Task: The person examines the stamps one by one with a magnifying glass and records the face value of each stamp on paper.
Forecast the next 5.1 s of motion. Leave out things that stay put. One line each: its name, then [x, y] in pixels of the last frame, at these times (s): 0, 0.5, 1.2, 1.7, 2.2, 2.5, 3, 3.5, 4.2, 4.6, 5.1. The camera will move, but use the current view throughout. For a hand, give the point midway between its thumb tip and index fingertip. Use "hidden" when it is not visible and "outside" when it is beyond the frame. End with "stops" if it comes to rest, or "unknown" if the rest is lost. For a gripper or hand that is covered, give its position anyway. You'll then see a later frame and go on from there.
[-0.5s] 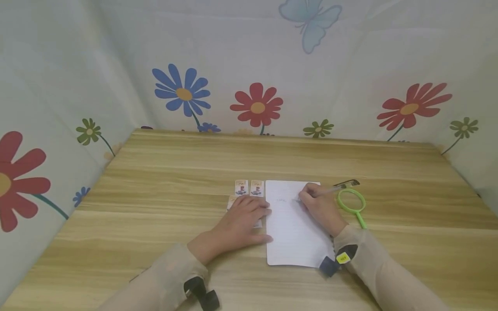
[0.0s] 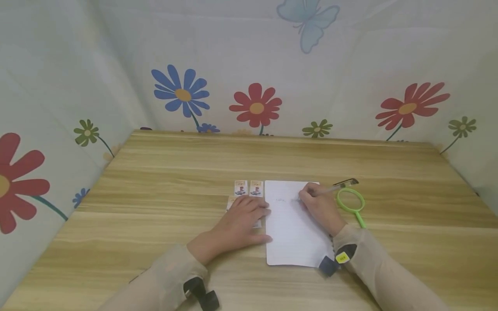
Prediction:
clear pen with black ends: [325, 190] [328, 191] [336, 199] [346, 199] [334, 216] [333, 220] [347, 224] [354, 237] [346, 243] stops
left hand: [266, 223] [266, 223] [266, 223] [264, 221] [252, 208] [245, 202] [242, 199] [246, 208] [246, 219] stops
right hand: [295, 196] [296, 194] [301, 191] [314, 191] [328, 193] [331, 194] [337, 190] [331, 200] [322, 205] [321, 208] [340, 207]

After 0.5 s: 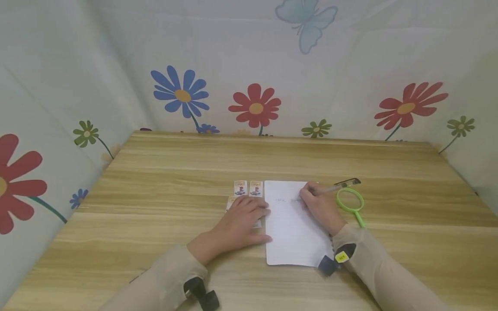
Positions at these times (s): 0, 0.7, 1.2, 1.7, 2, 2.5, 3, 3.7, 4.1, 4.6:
clear pen with black ends: [327, 190] [335, 198] [345, 198] [334, 215] [332, 219] [347, 223] [354, 236] [346, 242] stops
left hand: [265, 223] [266, 223] [264, 221] [251, 208] [245, 202] [241, 199] [246, 208] [246, 219] stops
right hand: [295, 194] [301, 191] [314, 190] [328, 193] [330, 193] [336, 189] [330, 199] [322, 204] [321, 207] [340, 206]

